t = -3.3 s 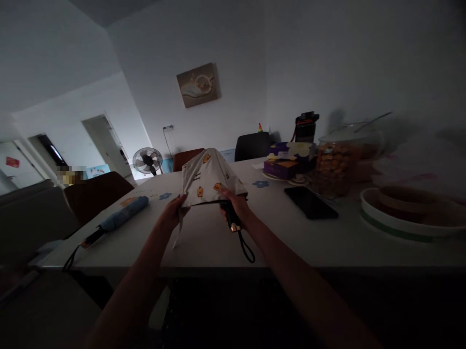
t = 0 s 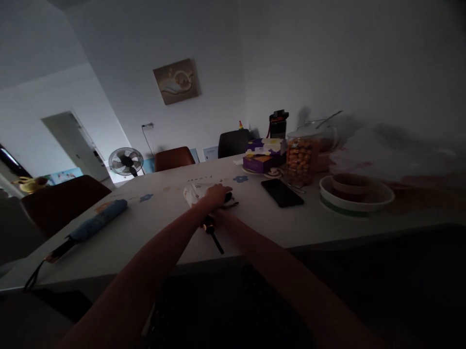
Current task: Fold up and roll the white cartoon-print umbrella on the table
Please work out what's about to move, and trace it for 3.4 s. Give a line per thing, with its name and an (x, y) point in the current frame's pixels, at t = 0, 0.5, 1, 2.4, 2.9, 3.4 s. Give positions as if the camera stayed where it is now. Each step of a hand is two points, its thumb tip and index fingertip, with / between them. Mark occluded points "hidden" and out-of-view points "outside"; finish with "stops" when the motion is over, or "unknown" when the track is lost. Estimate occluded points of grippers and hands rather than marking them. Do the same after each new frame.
white cartoon-print umbrella: (200, 201) (202, 201) (206, 199) (179, 201) (182, 198) (184, 195)
left hand: (224, 196)/(232, 190) (227, 196)/(230, 193) (191, 171)/(195, 166) (142, 188)/(147, 195) (149, 200)/(146, 195) (174, 184)/(179, 183)

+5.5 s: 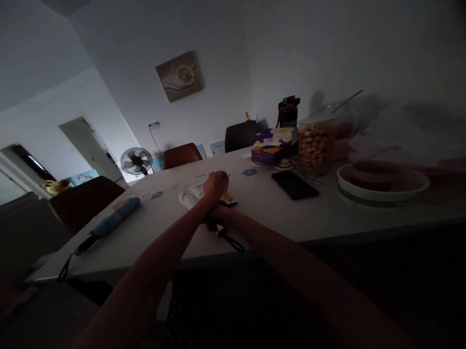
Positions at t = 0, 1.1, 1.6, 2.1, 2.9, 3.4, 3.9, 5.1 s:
white cartoon-print umbrella: (199, 203) (195, 199) (188, 201) (187, 203) (195, 192) (191, 202) (189, 203) (191, 195)
left hand: (224, 178)/(227, 177) (168, 225)/(170, 223) (161, 200)/(165, 206) unknown
right hand: (199, 211)/(200, 218) (197, 203)/(204, 211) (194, 210)/(202, 216) (193, 207)/(201, 216) (191, 203)/(199, 211) (191, 211)/(199, 218) (194, 206)/(196, 213) (203, 194)/(199, 208)

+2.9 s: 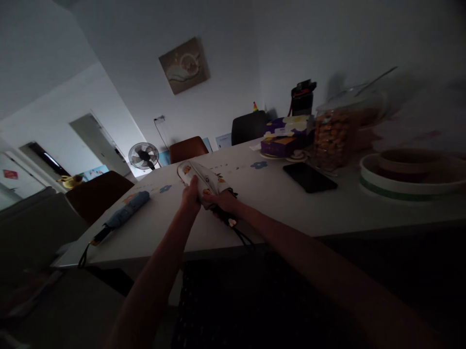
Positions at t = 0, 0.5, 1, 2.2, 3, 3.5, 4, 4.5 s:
white cartoon-print umbrella: (205, 185) (200, 195) (199, 196) (201, 189) (202, 193) (200, 190) (205, 191) (200, 197)
left hand: (196, 175)/(201, 175) (188, 183)/(200, 179) unknown
right hand: (201, 196)/(209, 204) (201, 204)/(209, 212) (204, 199)/(206, 207) (212, 187)/(209, 201) (207, 194)/(207, 205) (207, 195)/(207, 206) (203, 206)/(210, 210) (205, 191)/(205, 190)

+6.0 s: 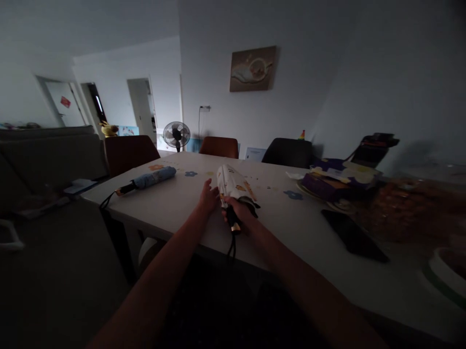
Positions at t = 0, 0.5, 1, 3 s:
white cartoon-print umbrella: (232, 190) (238, 197) (240, 195) (235, 192)

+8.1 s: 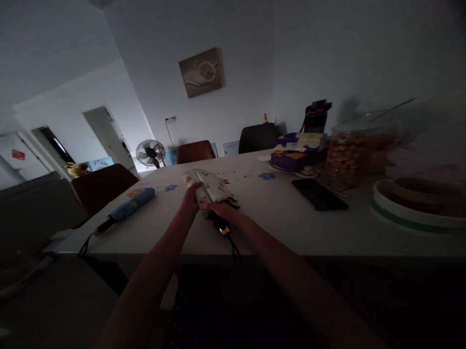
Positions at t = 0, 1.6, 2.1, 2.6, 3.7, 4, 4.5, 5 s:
white cartoon-print umbrella: (208, 191) (210, 197) (212, 199) (214, 192) (208, 196) (205, 192) (205, 192) (200, 196)
left hand: (203, 182)/(206, 180) (237, 197)/(245, 197) (234, 178)/(237, 179) (190, 176)/(191, 172) (168, 217)/(167, 212) (195, 195)/(194, 191) (199, 182)/(206, 182) (191, 187)/(198, 183)

